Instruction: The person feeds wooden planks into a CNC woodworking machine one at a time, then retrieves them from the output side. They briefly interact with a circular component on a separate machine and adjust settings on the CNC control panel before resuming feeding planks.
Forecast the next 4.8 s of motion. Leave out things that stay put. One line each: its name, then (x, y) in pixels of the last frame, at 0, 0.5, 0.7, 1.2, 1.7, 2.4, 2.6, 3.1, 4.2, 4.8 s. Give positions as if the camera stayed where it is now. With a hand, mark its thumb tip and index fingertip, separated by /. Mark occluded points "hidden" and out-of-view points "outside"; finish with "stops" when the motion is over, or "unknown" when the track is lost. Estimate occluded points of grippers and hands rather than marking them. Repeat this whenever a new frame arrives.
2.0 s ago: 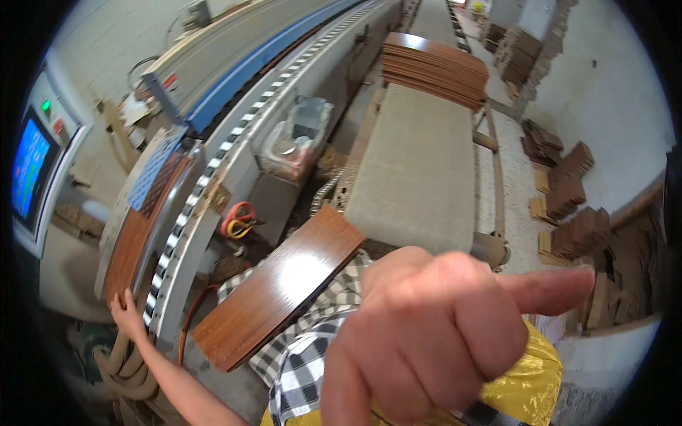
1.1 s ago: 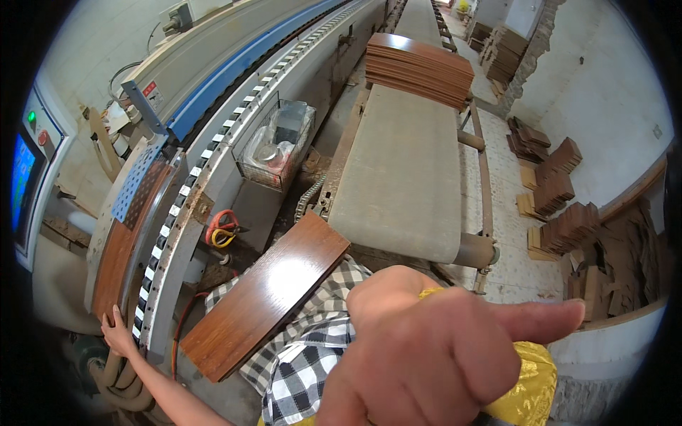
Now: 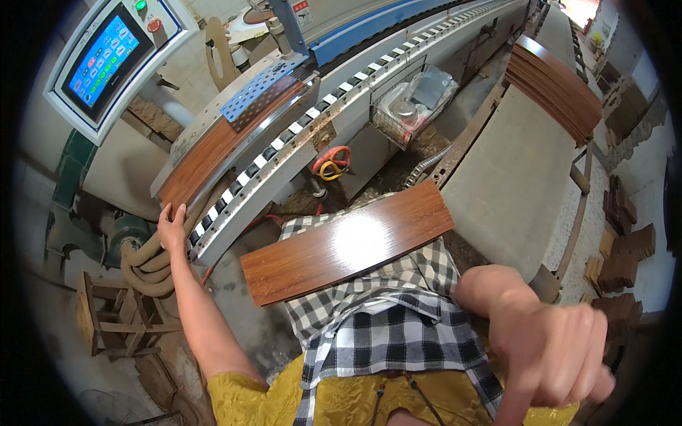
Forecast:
glossy brown wooden plank: (221, 140) (213, 134) (248, 96) (248, 96) (248, 96) hidden hidden hidden hidden hidden
glossy brown wooden plank: (350, 243) (350, 243) (347, 243) (364, 236) (319, 187) (319, 235) (269, 200) (225, 150) (219, 149) (219, 149)
glossy brown wooden plank: hidden hidden hidden hidden (314, 267) (314, 267) (314, 267) (314, 267) (498, 197) (513, 191)
small stack of brown wooden planks: (352, 250) (352, 250) (352, 250) (352, 250) (352, 250) (352, 250) (352, 250) (352, 250) (494, 206) (506, 200)
left hand: (181, 205)/(168, 203) (207, 176)/(188, 172) (203, 178)/(189, 174) (198, 182)/(189, 178) (201, 219)/(189, 200) (228, 285)/(214, 268) (198, 260)/(177, 241) (192, 205)/(172, 201) (433, 174)/(435, 180) (308, 277)/(301, 263)
right hand: (619, 370)/(555, 381) (444, 206)/(455, 192) (434, 205)/(448, 203) (466, 198)/(458, 203) (457, 169)/(442, 169) (452, 180)/(437, 181) (395, 145)/(382, 147) (394, 140)/(389, 136) (572, 209)/(561, 212) (418, 204)/(419, 177)

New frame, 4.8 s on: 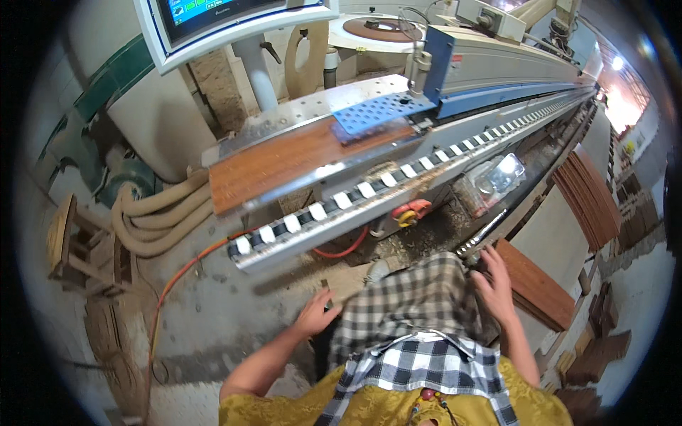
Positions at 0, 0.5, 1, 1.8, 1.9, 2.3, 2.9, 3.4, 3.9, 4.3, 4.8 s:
left hand: (340, 309)/(334, 292) (270, 376)/(269, 370) (191, 310)/(188, 302) (180, 145)/(184, 142) (186, 134)/(191, 130) (218, 98)/(224, 98) (272, 23)/(278, 22) (334, 2)/(343, 6) (379, 20)/(388, 24) (394, 16)/(402, 25) (387, 11)/(395, 23)
right hand: (482, 275)/(489, 251) (219, 156)/(235, 147) (231, 153)/(249, 153) (266, 183)/(279, 191) (270, 188)/(283, 196) (257, 187)/(258, 197) (281, 34)/(286, 39) (371, 11)/(380, 17) (387, 56)/(393, 60) (355, 54)/(355, 61) (359, 49)/(354, 58)

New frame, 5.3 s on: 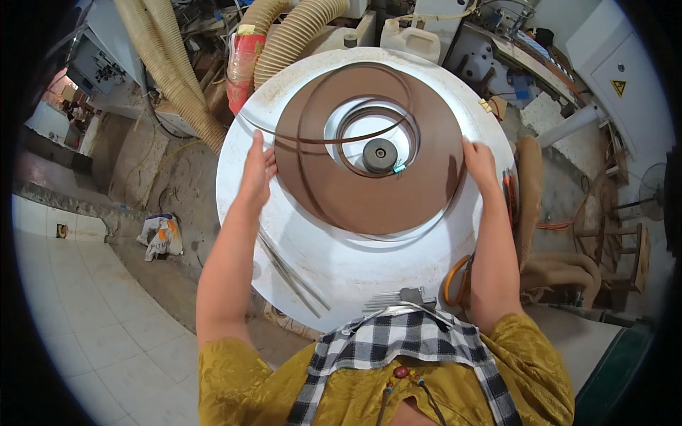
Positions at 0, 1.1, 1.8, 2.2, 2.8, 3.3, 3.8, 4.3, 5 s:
roll of brown edge banding tape: (370, 146) (361, 159) (360, 158) (365, 157) (365, 148) (365, 144) (375, 149) (385, 144) (385, 144)
left hand: (255, 132)/(273, 142) (264, 130)/(247, 127) (255, 153)/(247, 130) (283, 112)/(273, 108) (283, 80)/(279, 69) (276, 125)/(266, 114) (306, 95)/(295, 79) (320, 240)/(327, 217) (516, 333)/(527, 316)
right hand: (462, 139)/(466, 148) (468, 155)/(471, 145) (453, 142)/(453, 137) (462, 159)/(468, 153) (485, 156)/(485, 149) (475, 145)/(486, 135) (470, 185)/(477, 174) (437, 297)/(431, 284) (517, 335)/(515, 329)

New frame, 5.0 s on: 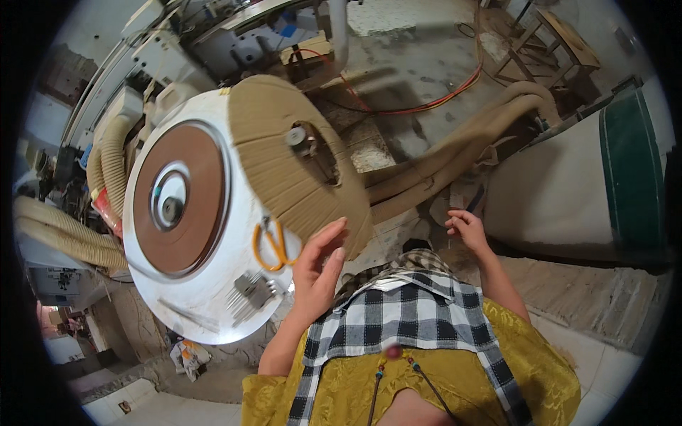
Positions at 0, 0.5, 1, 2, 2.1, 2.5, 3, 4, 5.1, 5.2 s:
glossy brown wooden plank: hidden hidden hidden outside outside outside (274, 1) hidden hidden hidden
left hand: (342, 253)/(341, 227) (427, 137)/(419, 128) (410, 26)/(402, 23) outside outside outside (301, 1)/(297, 2) outside (251, 15)/(251, 24) (245, 18)/(247, 29)
right hand: (454, 218)/(449, 213) (509, 157)/(505, 155) (502, 80)/(497, 82) outside outside outside outside outside/(279, 4) (202, 19)/(201, 22) (204, 18)/(205, 23)

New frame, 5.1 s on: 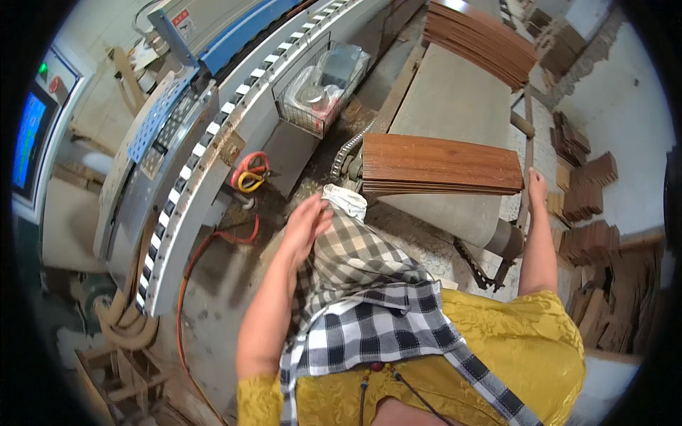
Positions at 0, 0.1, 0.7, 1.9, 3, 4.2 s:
glossy brown wooden plank: (444, 161) (443, 164) (444, 172) (271, 280) (256, 275) (128, 192)
small stack of brown wooden planks: (443, 174) (441, 176) (442, 184) (293, 270) (283, 265) (261, 271)
left hand: (327, 185)/(329, 181) (337, 173)/(335, 173) (366, 159)/(368, 177) (225, 321)/(211, 313) (210, 324)/(201, 317) (128, 258)/(115, 249)
right hand: (530, 168)/(531, 169) (526, 170)/(523, 174) (518, 169)/(508, 174) (383, 195)/(380, 187) (368, 201)/(368, 187) (233, 164)/(229, 171)

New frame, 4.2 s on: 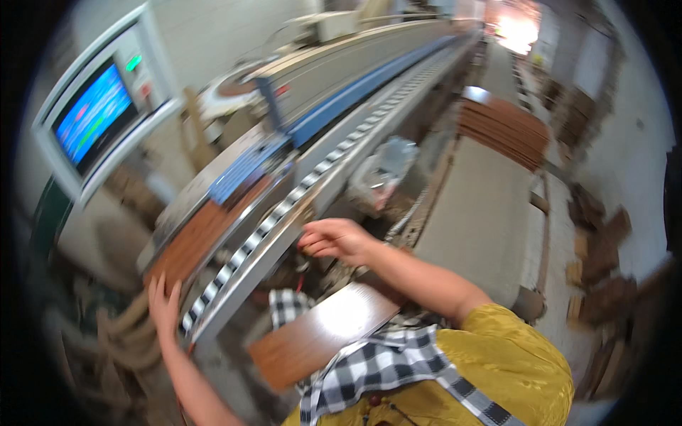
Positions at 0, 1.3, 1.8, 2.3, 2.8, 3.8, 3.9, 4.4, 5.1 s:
glossy brown wooden plank: (208, 227) (165, 225) (165, 225) hidden hidden hidden hidden hidden hidden
left hand: (177, 287)/(162, 275) (161, 227)/(166, 235) (162, 226)/(170, 240) stops
right hand: (314, 225)/(306, 231) (219, 208)/(218, 212) (143, 133)/(132, 117) (139, 121)/(129, 111) (120, 139)/(112, 132) (109, 145)/(100, 138) (107, 145)/(98, 136) (99, 140)/(93, 133) (100, 145)/(90, 133)

